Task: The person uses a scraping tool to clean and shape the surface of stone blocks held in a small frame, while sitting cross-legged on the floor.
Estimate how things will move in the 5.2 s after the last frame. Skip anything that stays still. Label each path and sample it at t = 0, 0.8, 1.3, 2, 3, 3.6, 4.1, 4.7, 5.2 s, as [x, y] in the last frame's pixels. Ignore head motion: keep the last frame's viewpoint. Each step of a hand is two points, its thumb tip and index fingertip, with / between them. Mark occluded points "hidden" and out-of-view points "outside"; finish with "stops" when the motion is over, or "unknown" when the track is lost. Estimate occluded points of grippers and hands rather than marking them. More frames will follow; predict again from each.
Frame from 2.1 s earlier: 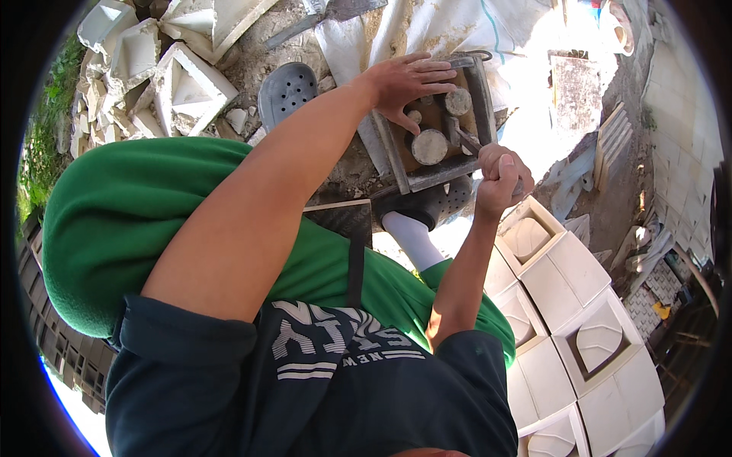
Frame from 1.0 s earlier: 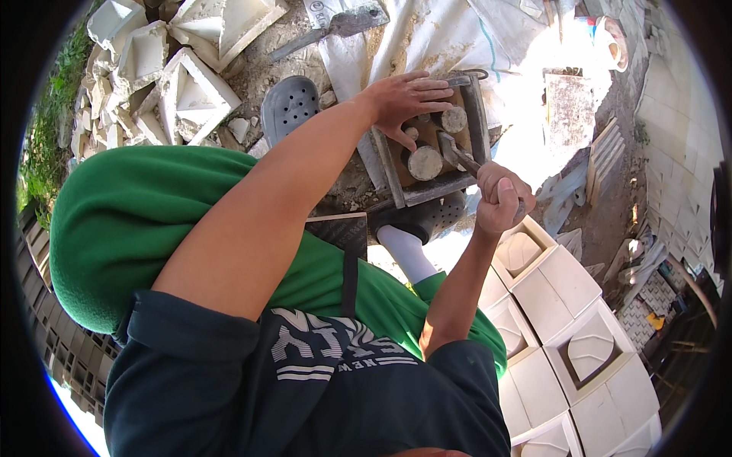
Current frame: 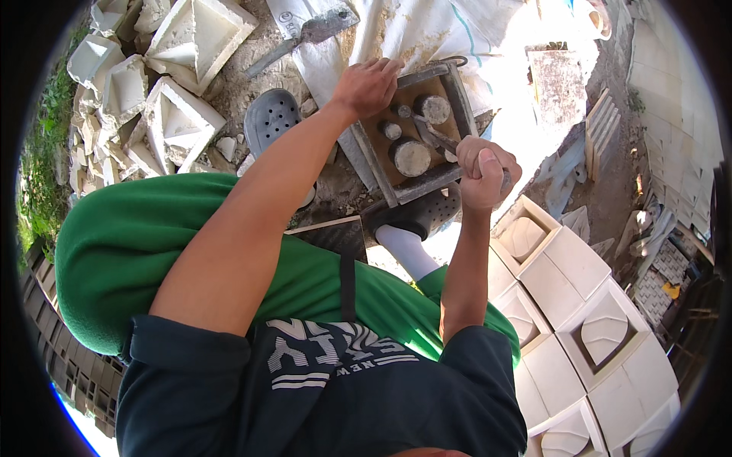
metal tamping scraper with flat head: [444, 141] [444, 122] [445, 100] [450, 121] [427, 106] [423, 112] [415, 114] [424, 112] [434, 118]
left hand: [394, 78]/[399, 63] [388, 73]/[389, 66] [392, 73]/[392, 65] [391, 69]/[391, 61] [367, 77]/[366, 75] stops
right hand: [476, 152]/[470, 168] [488, 106]/[468, 131] [492, 75]/[480, 101] [556, 146]/[510, 146] [510, 99]/[476, 135] [496, 123]/[464, 145] [461, 118]/[444, 140] [471, 118]/[462, 148] [479, 123]/[467, 150]

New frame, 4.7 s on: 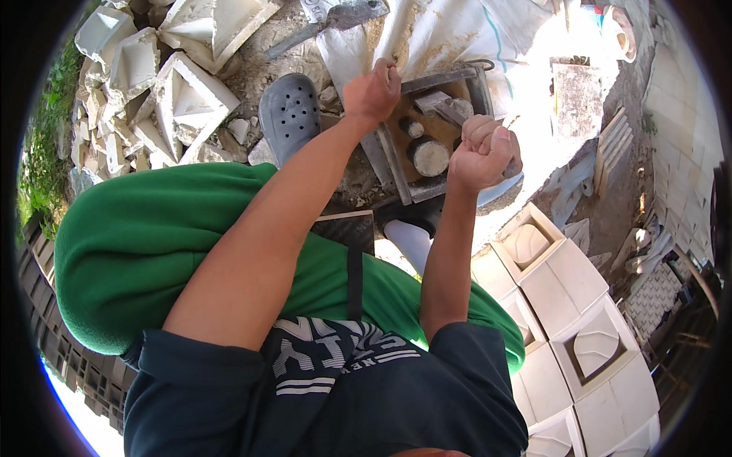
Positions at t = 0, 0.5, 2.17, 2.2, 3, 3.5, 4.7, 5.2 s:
metal tamping scraper with flat head: [454, 117] [463, 124] [464, 95] [462, 95] [460, 113] [459, 134] [484, 178] [483, 188]
right hand: [500, 130]/[487, 158] [508, 135]/[492, 160] [488, 71]/[484, 99] [492, 67]/[486, 96] [498, 105]/[486, 130] [495, 138]/[483, 156] [497, 188]/[498, 201] [489, 199]/[493, 210]

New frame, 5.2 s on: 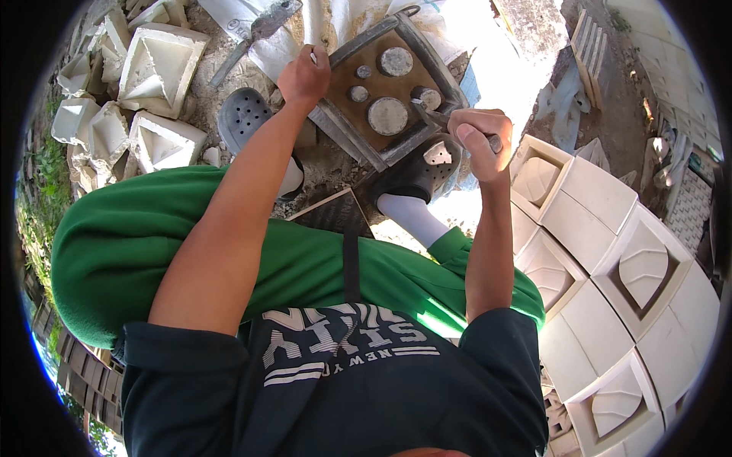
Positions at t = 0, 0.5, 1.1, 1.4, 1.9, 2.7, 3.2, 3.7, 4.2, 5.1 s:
metal tamping scraper with flat head: [437, 119] [437, 121] [429, 120] [427, 122] [425, 125] [443, 139] [463, 122] [470, 108] [468, 126] [480, 147]
right hand: [447, 128]/[461, 140] [452, 132]/[463, 144] [445, 138]/[459, 148] [444, 134]/[453, 146] [452, 127]/[448, 148] [481, 136]/[462, 156] [501, 114]/[487, 128] [502, 95]/[494, 111] [511, 124]/[500, 146] [536, 172]/[521, 192]

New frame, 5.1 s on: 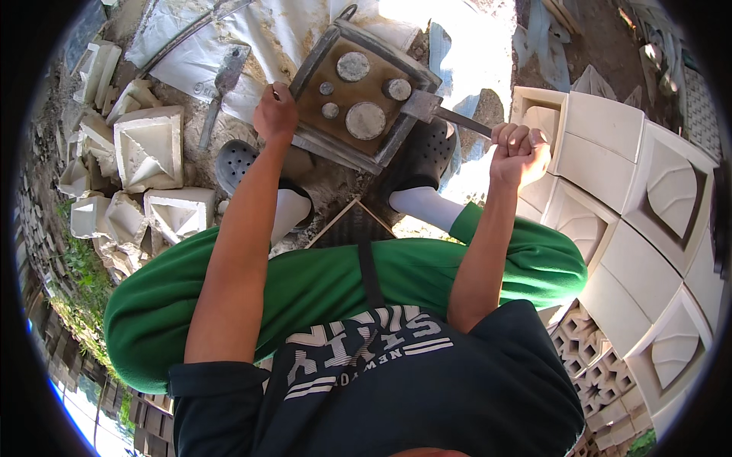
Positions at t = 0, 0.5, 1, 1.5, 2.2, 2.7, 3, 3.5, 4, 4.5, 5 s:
metal tamping scraper with flat head: [461, 121] [451, 116] [460, 125] [447, 120] [443, 116] [441, 94] [438, 90] [435, 107] [425, 121] stops
right hand: [527, 128]/[519, 153] [500, 124]/[499, 147] [521, 136]/[509, 156] [494, 114]/[480, 141] [483, 110]/[475, 137] [470, 77]/[461, 94] [456, 62]/[452, 75] [454, 87]/[451, 102] [455, 109]/[450, 130] [464, 119]/[462, 148] [468, 120]/[466, 147]

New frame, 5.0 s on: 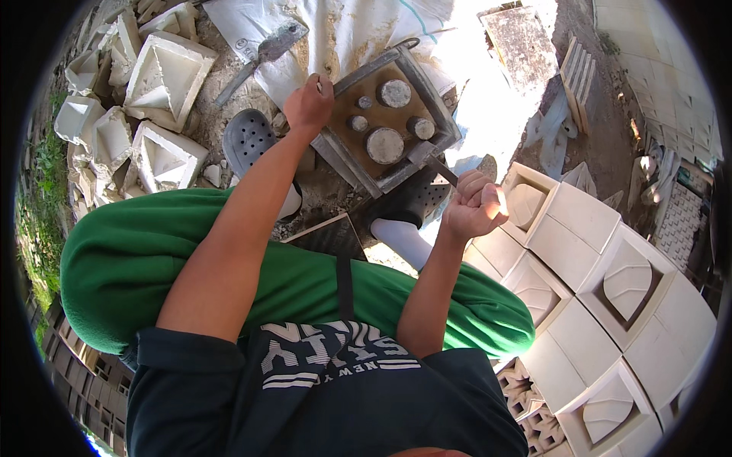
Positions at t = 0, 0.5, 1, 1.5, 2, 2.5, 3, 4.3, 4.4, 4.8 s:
right hand: [482, 179]/[471, 200] [475, 185]/[465, 204] [472, 175]/[461, 196] [492, 161]/[480, 186] [500, 167]/[487, 189] [495, 174]/[482, 195] [478, 159]/[465, 185] [475, 180]/[468, 203] [471, 175]/[466, 198] [463, 182]/[456, 201]

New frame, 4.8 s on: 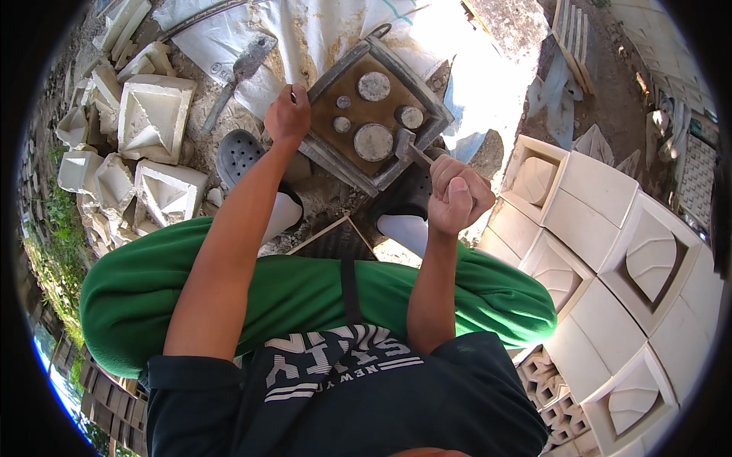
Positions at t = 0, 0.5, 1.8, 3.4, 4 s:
metal tamping scraper with flat head: [421, 158] [425, 155] [419, 142] [401, 118] [409, 129]
right hand: [451, 171]/[449, 191] [457, 173]/[451, 193] [462, 149]/[459, 179] [442, 103]/[440, 136] [437, 134]/[440, 158]

